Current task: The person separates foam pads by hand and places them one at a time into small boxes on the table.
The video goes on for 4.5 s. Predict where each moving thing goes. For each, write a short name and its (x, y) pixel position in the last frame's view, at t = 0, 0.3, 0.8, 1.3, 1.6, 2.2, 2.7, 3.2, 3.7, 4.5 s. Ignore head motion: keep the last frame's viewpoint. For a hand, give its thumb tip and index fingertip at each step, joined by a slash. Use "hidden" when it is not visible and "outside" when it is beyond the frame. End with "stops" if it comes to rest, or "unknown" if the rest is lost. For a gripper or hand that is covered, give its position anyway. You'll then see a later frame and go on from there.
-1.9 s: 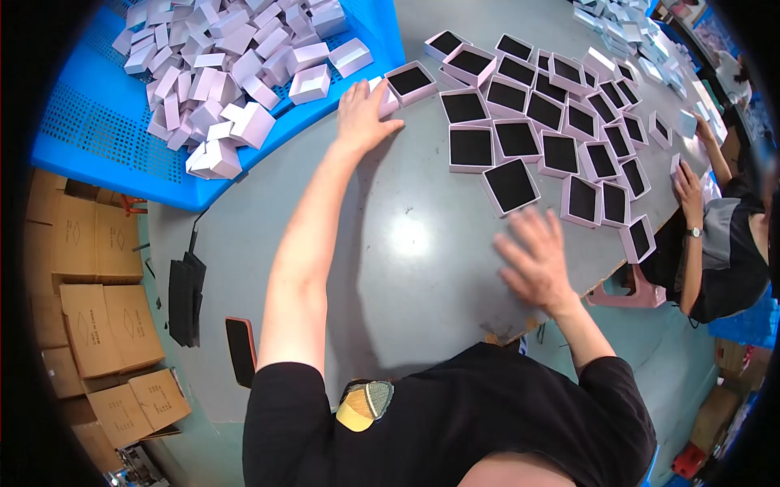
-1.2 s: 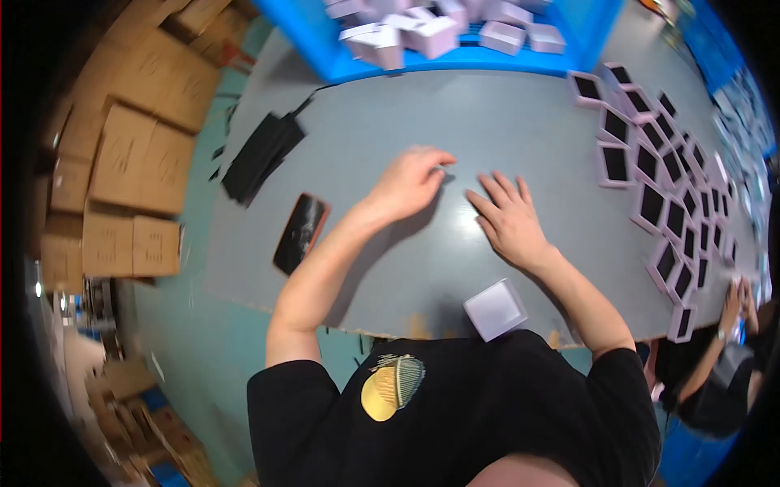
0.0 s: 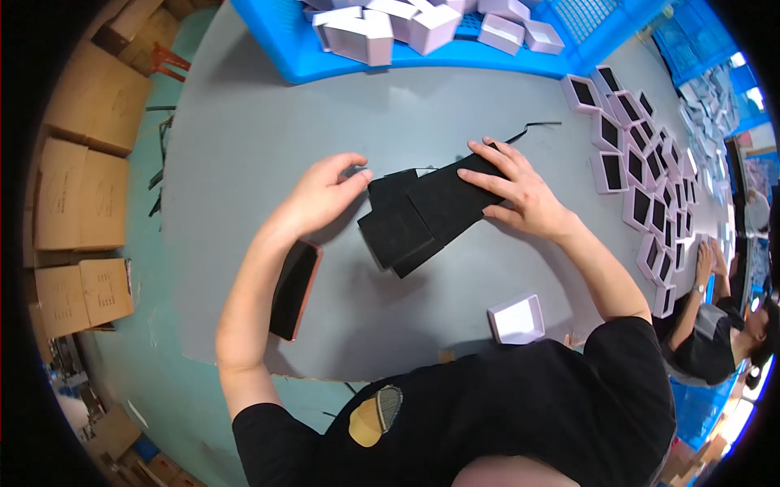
small pink box: (517, 320) (517, 320) (517, 320) (517, 320) (522, 313) (547, 292) stops
large stack of black foam pads: (427, 213) (462, 202) (405, 199) (370, 213) stops
small stack of black foam pads: hidden hidden (521, 186) (519, 193) (568, 241) stops
black foam pad: hidden hidden hidden hidden (548, 197) (548, 292) stops
heap of empty pink boxes: (402, 27) (402, 27) (402, 27) (402, 27) (402, 27) (402, 27) (402, 27) (391, 22) (419, 91) (402, 75)
small pink box: hidden hidden hidden hidden hidden hidden hidden hidden (524, 174) (568, 187)
left hand: (376, 183)/(365, 161) (453, 243)/(460, 161) (399, 232)/(404, 158) (520, 333)/(527, 265) (518, 337)/(525, 282) (540, 311)/(554, 250) outside outside (376, 49)/(377, 33) (540, 212)/(533, 197)
right hand: (488, 212)/(463, 173) (501, 223)/(480, 176) (541, 207)/(530, 177) (540, 193)/(542, 162) (562, 191)/(564, 180) (559, 285)/(572, 280) (593, 27)/(575, 14) outside (511, 16)/(493, 6) (594, 231)/(597, 217)

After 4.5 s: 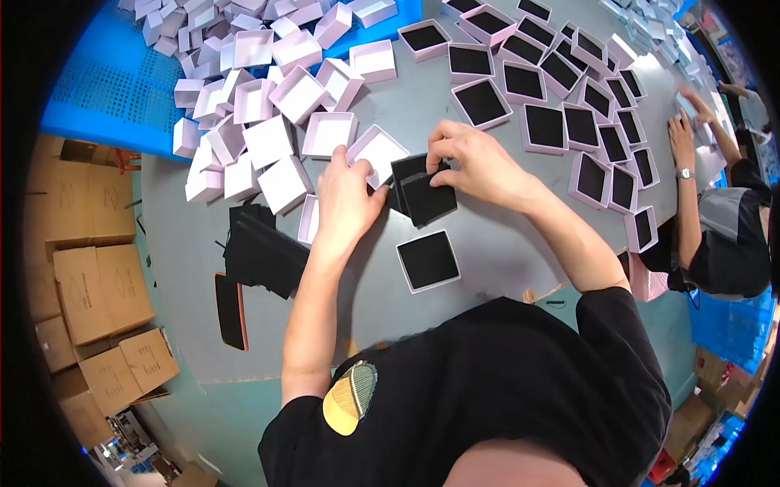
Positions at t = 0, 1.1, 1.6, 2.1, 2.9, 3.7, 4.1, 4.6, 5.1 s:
small pink box: (428, 261) (428, 261) (428, 261) (428, 261) (428, 261) (412, 254) (466, 150) stops
large stack of black foam pads: (262, 251) (262, 251) (262, 251) (262, 251) (262, 251) (242, 252) (262, 257) (258, 278) (266, 286)
small stack of black foam pads: (422, 195) (422, 195) (422, 195) (422, 195) (439, 160) (451, 100) stops
black foam pad: (423, 183) (447, 180) stops
black foam pad: hidden (441, 166) (368, 95) (374, 114) stops
small pink box: (378, 155) (448, 180) stops
small pink box: (329, 134) (352, 113) (382, 133) (390, 118) (374, 113) stops
small pink box: (311, 222) (311, 222) (311, 222) (311, 222) (407, 194) (451, 102) stops
small stack of black foam pads: hidden hidden hidden hidden hidden hidden hidden (356, 270) (372, 253)
left hand: (379, 187)/(363, 177) (363, 146)/(343, 123) (372, 152)/(358, 127) (364, 158)/(349, 106) (401, 219)/(368, 152) (272, 241)/(272, 213) (258, 272)/(240, 226) (275, 279)/(264, 258) (301, 211)/(275, 181)
right hand: (438, 184)/(433, 168) (454, 156)/(455, 138) (387, 78)/(384, 70) (418, 125)/(418, 118) (454, 159)/(452, 148) (390, 281)/(358, 238) (334, 245)/(324, 192) (377, 276)/(338, 237) (400, 260)/(396, 244)

